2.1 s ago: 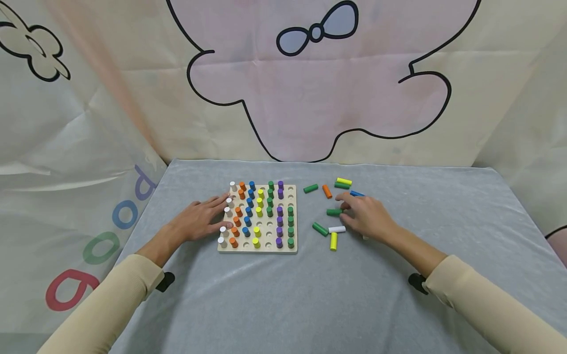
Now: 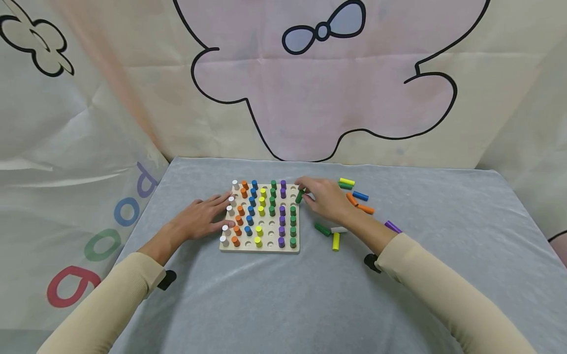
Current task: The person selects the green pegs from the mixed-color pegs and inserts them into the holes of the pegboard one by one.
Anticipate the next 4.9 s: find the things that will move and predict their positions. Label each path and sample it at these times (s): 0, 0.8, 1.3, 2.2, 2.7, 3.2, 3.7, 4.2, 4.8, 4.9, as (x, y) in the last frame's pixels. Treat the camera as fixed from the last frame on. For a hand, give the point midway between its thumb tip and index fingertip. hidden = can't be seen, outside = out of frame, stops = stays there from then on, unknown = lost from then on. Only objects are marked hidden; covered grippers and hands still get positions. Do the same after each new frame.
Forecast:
green peg: (346, 187) (346, 187) (346, 187) (346, 187) (346, 187) (346, 187) (343, 186) (344, 185) (338, 184) (334, 184)
right hand: (302, 191) (295, 195) (295, 196) (317, 185) (347, 179) (351, 182) (352, 184) (353, 183) (345, 183) (342, 183)

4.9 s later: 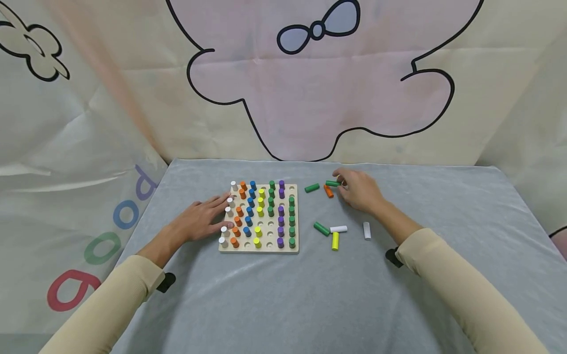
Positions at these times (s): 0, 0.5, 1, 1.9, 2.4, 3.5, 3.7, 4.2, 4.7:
green peg: (332, 183) (318, 183) (310, 184) (296, 188) (293, 190) stops
right hand: (340, 182) (325, 182) (314, 180) (297, 184) (293, 184) (292, 186) (300, 183) (319, 182) (319, 183)

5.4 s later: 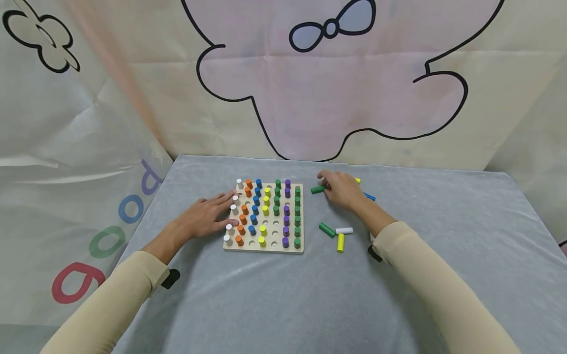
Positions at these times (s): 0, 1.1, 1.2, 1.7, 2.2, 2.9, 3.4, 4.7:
green peg: (318, 190) (314, 183) (314, 182) (305, 182) (300, 183) stops
right hand: (326, 183) (316, 176) (315, 176) (308, 175) (304, 176) (301, 177) (298, 179) (316, 211)

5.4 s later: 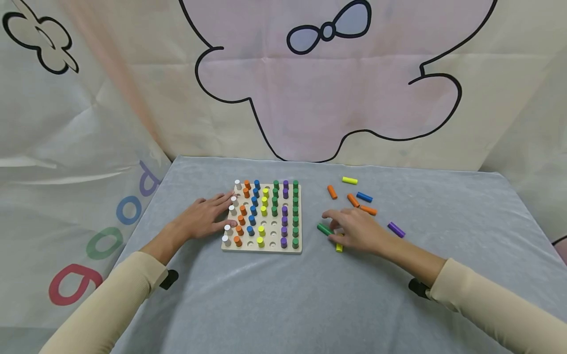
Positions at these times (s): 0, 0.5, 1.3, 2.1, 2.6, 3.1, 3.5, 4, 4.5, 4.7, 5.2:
green peg: (325, 230) (325, 230) (325, 225) (310, 205) (295, 202) (280, 209) (274, 216) (273, 219) stops
right hand: (329, 229) (328, 230) (325, 221) (311, 203) (296, 200) (280, 208) (273, 213) stops

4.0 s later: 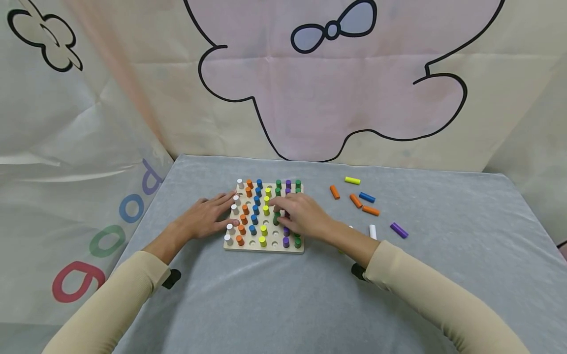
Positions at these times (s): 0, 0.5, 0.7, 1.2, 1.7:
right hand: (275, 215) (276, 215) (275, 216) (274, 215) (298, 206)

